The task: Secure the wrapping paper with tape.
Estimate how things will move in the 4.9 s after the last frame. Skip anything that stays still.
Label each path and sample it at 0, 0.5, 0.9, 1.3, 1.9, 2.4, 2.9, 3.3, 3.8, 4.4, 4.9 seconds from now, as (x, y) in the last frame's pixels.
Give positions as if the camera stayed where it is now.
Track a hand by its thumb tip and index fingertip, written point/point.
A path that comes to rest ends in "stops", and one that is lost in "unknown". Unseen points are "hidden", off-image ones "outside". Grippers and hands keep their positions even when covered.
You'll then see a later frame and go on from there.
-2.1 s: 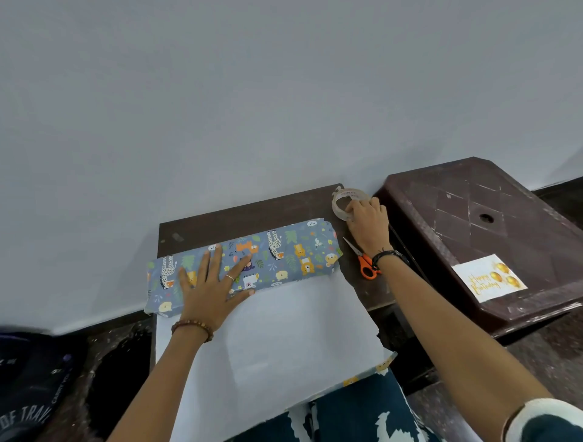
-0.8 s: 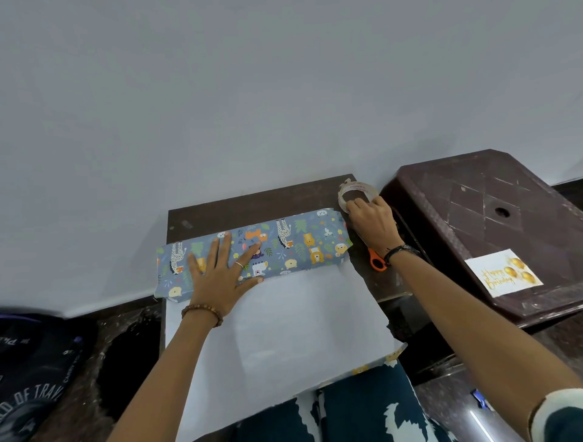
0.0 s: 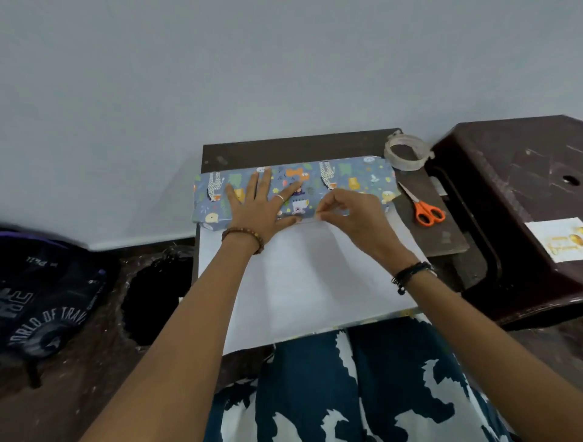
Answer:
gift box in blue animal-print wrapping paper: (294, 190) (294, 190) (294, 190) (294, 190) (294, 190) (294, 190) (308, 210) (293, 178) (286, 188) (290, 194) (301, 199)
left hand: (299, 214)/(295, 177) (301, 213)/(296, 175) (304, 216)/(297, 178) (306, 218)/(297, 178) (303, 218)/(295, 178) (323, 254)/(325, 215) (330, 243)/(316, 200) (286, 131)/(275, 118) (307, 201)/(303, 165) (308, 203)/(294, 183) (313, 196)/(279, 174)
right hand: (319, 216)/(320, 214) (311, 215)/(313, 217) (314, 207)/(319, 206) (310, 214)/(320, 192) (325, 196)/(326, 183) (344, 343)/(333, 309) (349, 196)/(353, 195) (339, 173)/(340, 163) (333, 201)/(323, 174) (322, 172)/(331, 137) (329, 202)/(343, 196)

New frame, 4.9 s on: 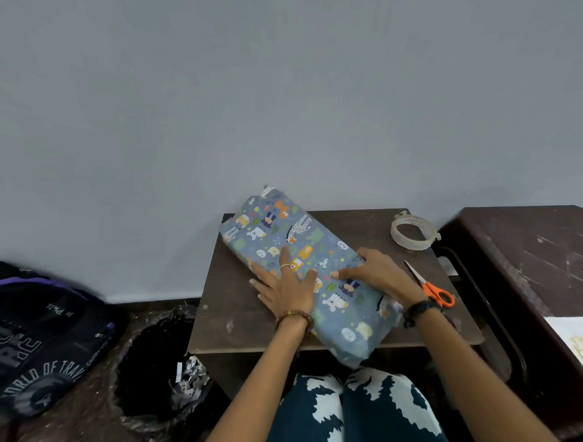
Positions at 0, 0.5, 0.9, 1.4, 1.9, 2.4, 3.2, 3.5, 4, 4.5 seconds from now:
gift box in blue animal-print wrapping paper: (308, 269) (302, 281) (295, 282) (318, 275) (314, 275) (305, 253) (290, 259) (308, 274) (312, 277) (313, 279)
left hand: (316, 268)/(285, 244) (318, 265)/(288, 239) (326, 275)/(287, 240) (321, 256)/(322, 238) (323, 254)/(295, 236) (325, 266)/(303, 264) (297, 224)/(302, 224) (310, 240)/(320, 244) (323, 284)/(314, 266) (339, 304)/(327, 252)
right hand: (330, 275)/(346, 270) (319, 300)/(344, 286) (327, 298)/(350, 279) (338, 273)/(327, 264) (328, 291)/(350, 259) (327, 260)/(325, 234) (289, 312)/(294, 291) (310, 301)/(304, 304) (338, 258)/(333, 243) (316, 235)/(313, 236)

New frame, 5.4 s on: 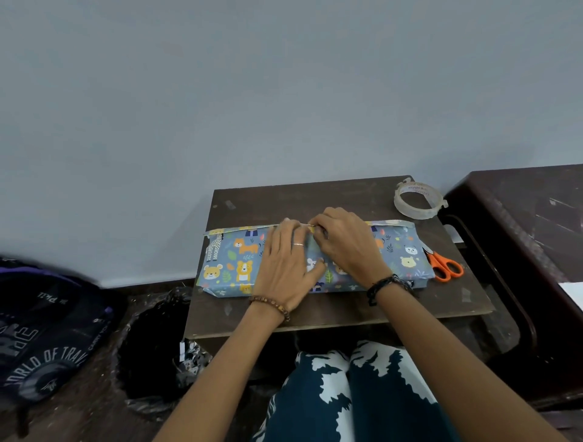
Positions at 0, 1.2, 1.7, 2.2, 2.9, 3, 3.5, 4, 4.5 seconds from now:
left hand: (323, 257)/(305, 231) (310, 230)/(302, 212) (318, 227)/(312, 219) (305, 204)/(301, 208) (300, 224)/(309, 215) (304, 226)/(310, 213) (297, 237)/(303, 217) (314, 251)/(309, 225) (314, 249)/(307, 220)
right hand: (319, 224)/(315, 229) (335, 257)/(333, 244) (318, 248)/(319, 232) (302, 242)/(310, 223) (312, 242)/(320, 228) (317, 242)/(326, 224) (322, 247)/(324, 223) (327, 240)/(330, 239) (405, 208)/(409, 192)

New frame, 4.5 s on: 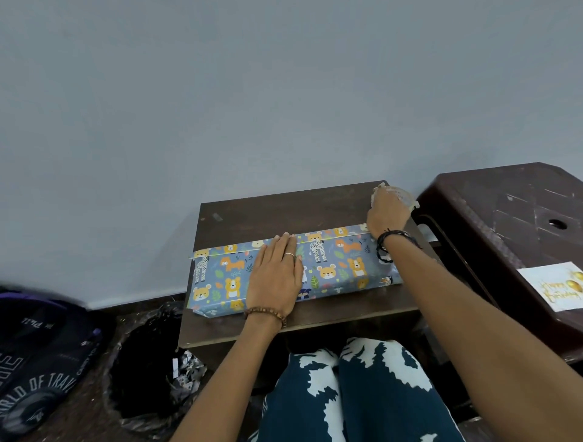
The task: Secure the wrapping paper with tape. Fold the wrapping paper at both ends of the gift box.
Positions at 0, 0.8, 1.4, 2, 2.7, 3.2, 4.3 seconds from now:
gift box in blue animal-print wrapping paper: (295, 268) (295, 268) (295, 268) (295, 268) (295, 268) (295, 268) (293, 242)
left hand: (298, 252)/(291, 226) (297, 251)/(291, 225) (297, 254)/(289, 242) (297, 251)/(287, 235) (296, 253)/(292, 241) (295, 251)/(289, 243) (287, 273)/(260, 256)
right hand: (380, 210)/(383, 195) (378, 206)/(384, 196) (372, 203)/(371, 206) (300, 235)/(305, 238) (298, 239)/(312, 221) (305, 229)/(304, 226) (309, 253)/(336, 234)

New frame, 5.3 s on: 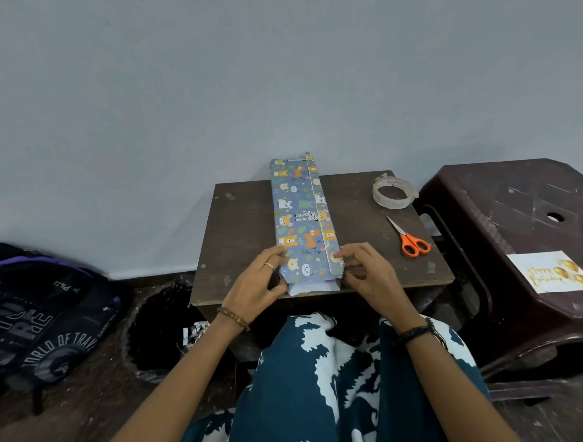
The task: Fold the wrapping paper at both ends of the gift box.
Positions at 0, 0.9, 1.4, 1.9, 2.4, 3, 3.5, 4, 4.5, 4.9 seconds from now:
left hand: (284, 280)/(287, 258) (281, 275)/(294, 274) (282, 283)/(296, 246) (286, 279)/(287, 254) (289, 272)/(291, 272) (298, 295)/(290, 274) (292, 273)/(289, 274) (288, 272)/(287, 275) (286, 263)/(284, 262) (291, 276)/(284, 260)
right hand: (343, 274)/(334, 259) (343, 272)/(334, 259) (334, 278)/(332, 261) (330, 276)/(335, 260) (337, 270)/(339, 269) (346, 274)/(336, 271) (331, 288)/(338, 271) (328, 276)/(338, 270) (331, 260)/(335, 261) (331, 261)/(332, 265)

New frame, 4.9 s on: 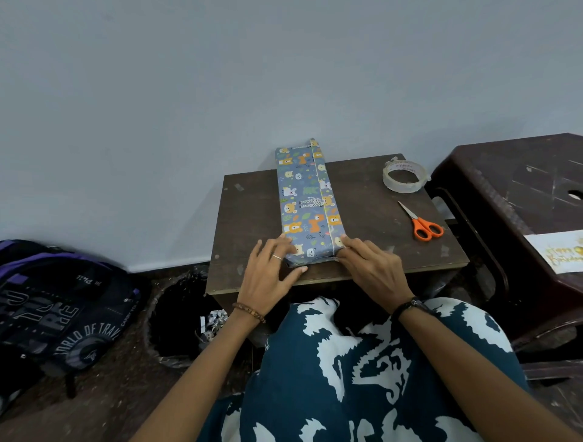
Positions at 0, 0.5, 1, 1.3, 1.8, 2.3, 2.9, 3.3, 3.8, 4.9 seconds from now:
roll of clear tape: (404, 176) (404, 176) (404, 176) (404, 176) (404, 176) (404, 176) (404, 176) (404, 176) (404, 176) (385, 192)
left hand: (303, 264)/(295, 248) (328, 255)/(337, 232) (326, 252)/(336, 244) (328, 251)/(334, 244) (330, 249)/(331, 229) (329, 248)/(335, 243) (329, 255)/(334, 248) (329, 254)/(333, 247) (328, 249)/(335, 241) (332, 249)/(332, 246)
right hand: (342, 247)/(343, 252) (343, 248)/(341, 250) (342, 248)/(344, 249) (341, 250)/(349, 242) (339, 252)/(353, 239) (342, 250)/(346, 245) (342, 253)/(348, 250) (342, 255)/(345, 249) (344, 247)/(346, 249) (392, 204)/(383, 202)

